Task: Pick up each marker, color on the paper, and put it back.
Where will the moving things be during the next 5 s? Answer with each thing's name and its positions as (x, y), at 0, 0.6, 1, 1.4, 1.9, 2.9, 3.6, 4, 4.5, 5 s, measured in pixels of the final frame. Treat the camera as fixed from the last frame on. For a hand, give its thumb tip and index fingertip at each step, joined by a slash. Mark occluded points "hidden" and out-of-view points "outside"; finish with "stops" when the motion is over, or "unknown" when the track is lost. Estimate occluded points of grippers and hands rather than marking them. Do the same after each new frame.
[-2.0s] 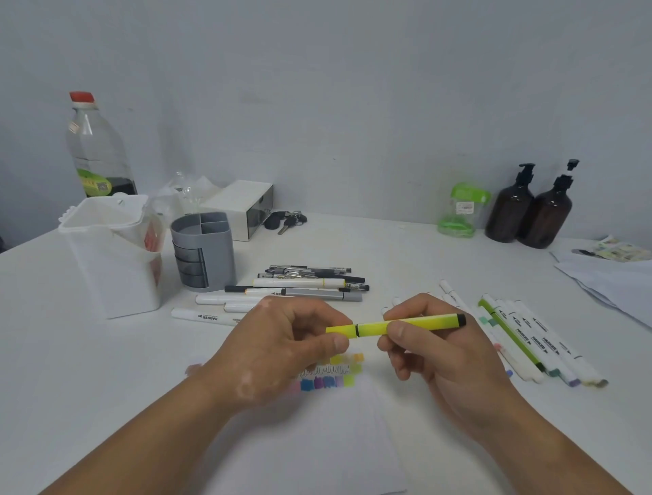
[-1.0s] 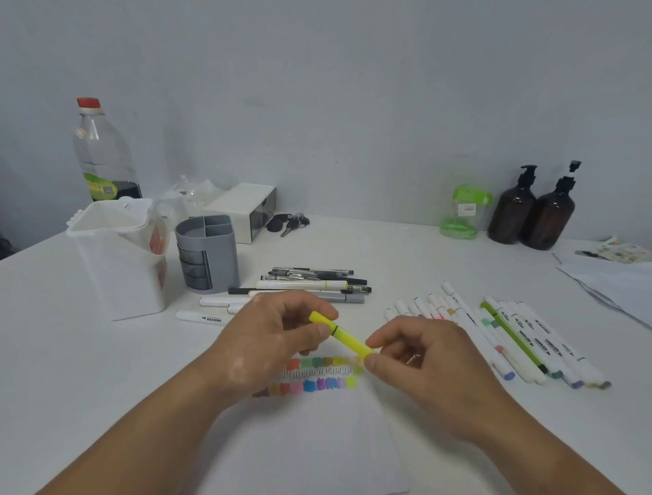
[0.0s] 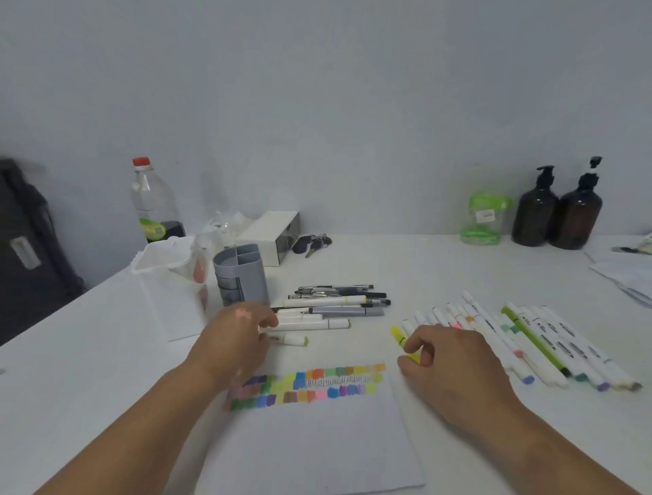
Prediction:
white marker with lime green tip: (277, 339) (329, 306) (366, 332) (372, 341) (409, 334) (401, 359) (405, 354) (408, 355) (447, 323) (440, 321)
white cap of lime green marker: hidden hidden (318, 313) hidden hidden hidden hidden hidden (311, 334) (344, 336)
left hand: (265, 326)/(277, 318) (326, 304)/(332, 300) (345, 344)/(342, 320) (348, 346)/(362, 346) (379, 398)/(370, 346) (363, 423)/(357, 361) (363, 423)/(356, 361) (362, 422)/(356, 360) (327, 348)/(334, 330) (340, 345)/(346, 339)
right hand: (401, 357)/(406, 356) (391, 356)/(395, 357) (384, 349)/(383, 338) (393, 349)/(384, 331) (397, 337)/(404, 345) (376, 380)/(371, 379) (377, 373)/(377, 377) (379, 375)/(380, 378) (406, 330)/(411, 336) (411, 327)/(413, 328)

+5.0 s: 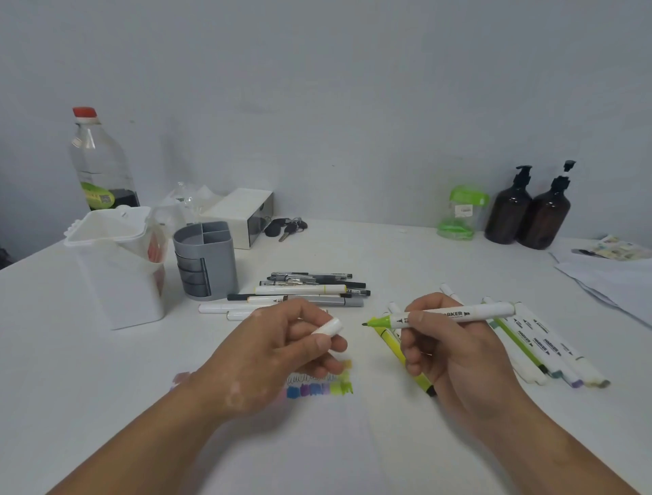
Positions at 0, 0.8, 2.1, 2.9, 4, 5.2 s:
white marker with lime green tip: (440, 316) (404, 330) (389, 367) stops
white marker with brown tip: (240, 315) (240, 315) (312, 314) (339, 312) (398, 345) (230, 372)
paper sheet with color swatches: (280, 434) (280, 434) (280, 434) (280, 434) (246, 441) (261, 423)
white cap of lime green marker: (327, 329) (340, 336) hidden hidden hidden hidden
left hand: (323, 339)/(329, 332) (333, 339)/(349, 335) (298, 304)/(313, 302) (295, 285)/(305, 276) (206, 465)/(225, 376) (203, 457)/(227, 358)
right hand: (404, 322)/(407, 323) (376, 340)/(373, 334) (392, 359)/(404, 356) (362, 343)/(365, 328) (397, 346)/(369, 347) (198, 401)/(204, 391)

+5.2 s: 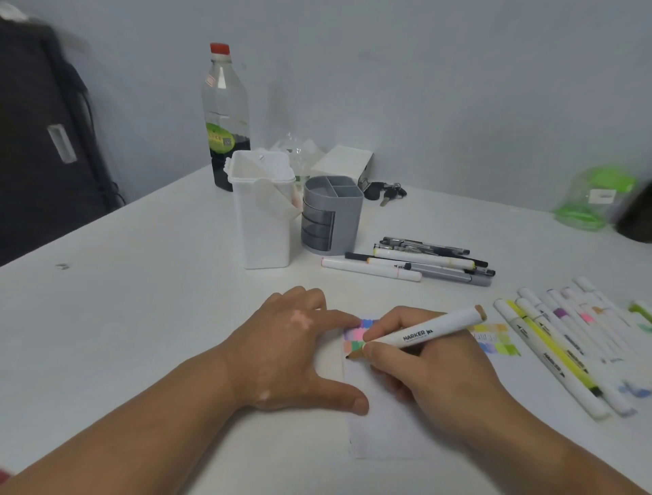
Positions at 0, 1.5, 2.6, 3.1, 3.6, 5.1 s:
white marker with brown tip: (418, 333) (433, 330) (523, 292) (494, 298) (456, 301) hidden
white cap of brown marker: hidden hidden (390, 286) (406, 296) (380, 278) hidden
left hand: (369, 408)/(368, 316) (367, 408)/(364, 316) (385, 289)/(395, 284) (400, 297)/(410, 296) (373, 275)/(390, 276) (346, 265)/(356, 264)
right hand: (364, 354)/(364, 345) (385, 353)/(381, 350) (471, 293)/(468, 289) (446, 301)/(437, 290) (505, 283)/(446, 287) (456, 323)/(470, 330)

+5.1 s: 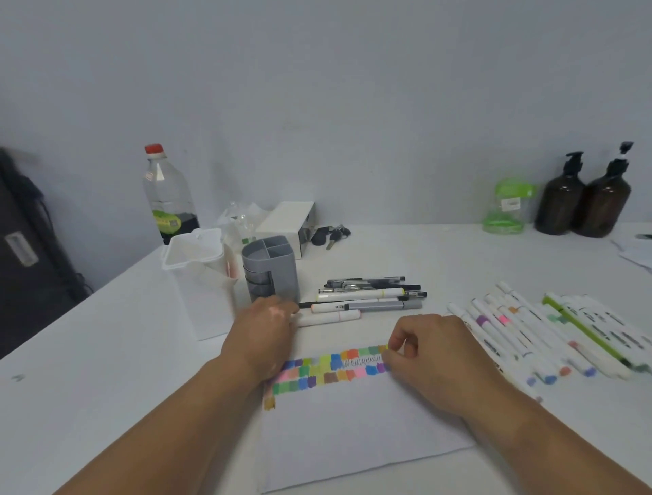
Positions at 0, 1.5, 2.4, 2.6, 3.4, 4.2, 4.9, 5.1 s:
white marker with pink tip: (321, 318) (341, 334) (385, 341) (367, 358) (355, 373) stops
left hand: (290, 316)/(301, 313) (308, 336)/(320, 339) (313, 446)/(322, 365) (322, 445)/(328, 367) (315, 448)/(329, 365) stops
right hand: (385, 351)/(395, 355) (367, 339)/(368, 326) (351, 355)/(340, 359) (323, 381)/(321, 373) (311, 394)/(314, 391) (318, 389)/(321, 391) (316, 392)/(318, 392) (315, 392)/(316, 391)

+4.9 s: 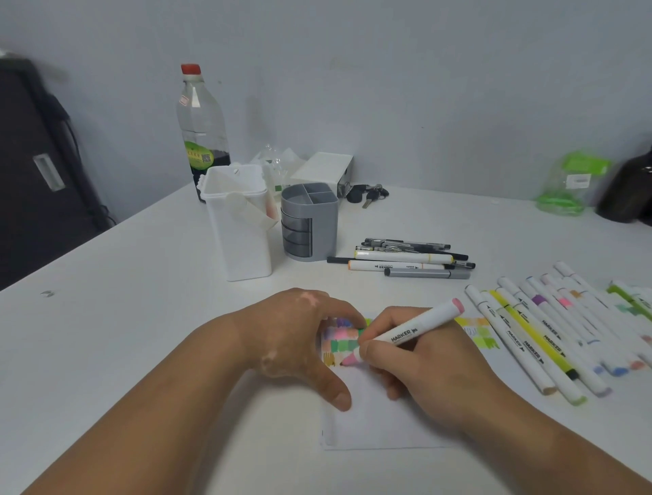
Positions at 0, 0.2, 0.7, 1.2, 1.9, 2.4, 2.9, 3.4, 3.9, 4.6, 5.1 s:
white marker with pink tip: (403, 333) (402, 334) (464, 297) (523, 274) (492, 268) (478, 267) (441, 271) (449, 340) (537, 348) (499, 345) (499, 345)
white marker with yellow tip: (403, 256) (403, 256) (403, 256) (403, 256) (403, 256) (403, 256) (403, 256) (403, 256) (403, 256) (396, 254) (414, 247)
white cap of pink marker: hidden hidden hidden (331, 266) (375, 292) (369, 289) (347, 277) (377, 301) hidden hidden hidden
left hand: (355, 405)/(371, 323) (354, 405)/(371, 325) (352, 389)/(367, 300) (327, 282)/(338, 265) (371, 298)/(384, 290) (371, 297)/(380, 288) (349, 283)/(363, 274) (377, 312)/(391, 284) (392, 399)/(389, 329) (357, 310)/(354, 295) (342, 284)/(355, 288)
right hand: (360, 348)/(364, 349) (359, 348)/(361, 347) (405, 308)/(401, 307) (431, 286)/(436, 289) (419, 288)/(416, 283) (419, 292)/(404, 286) (428, 285)/(426, 291) (396, 336)/(404, 335) (479, 325)/(490, 323) (421, 253)/(409, 256) (400, 267)/(396, 250)

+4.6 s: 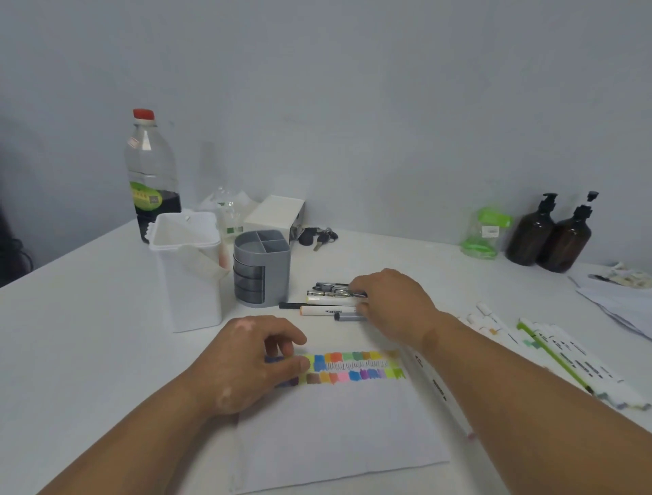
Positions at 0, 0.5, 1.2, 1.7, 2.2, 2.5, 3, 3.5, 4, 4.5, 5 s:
white marker with yellow tip: (344, 300) (357, 298) (357, 342) (356, 341) (350, 354) (341, 363) (337, 367) (341, 367) (344, 364) (401, 326) (394, 324)
white cap of yellow-tipped marker: hidden (331, 338) (310, 346) (286, 346) hidden hidden hidden hidden hidden hidden (287, 320)
left hand: (308, 359)/(305, 343) (294, 333)/(306, 337) (322, 345)/(333, 349) (329, 361)/(327, 334) (299, 453)/(306, 366) (296, 450)/(307, 365) (293, 448)/(306, 365) (295, 451)/(306, 366) (293, 449)/(305, 365) (250, 328)/(275, 304) (286, 327)/(296, 324)
right hand: (367, 298)/(356, 300) (348, 316)/(344, 300) (326, 363)/(321, 331) (327, 348)/(335, 339) (310, 375)/(306, 370) (304, 385)/(301, 382) (304, 389)/(300, 389) (308, 389)/(306, 392) (314, 388)/(309, 389) (359, 327)/(365, 329) (366, 324)/(364, 323)

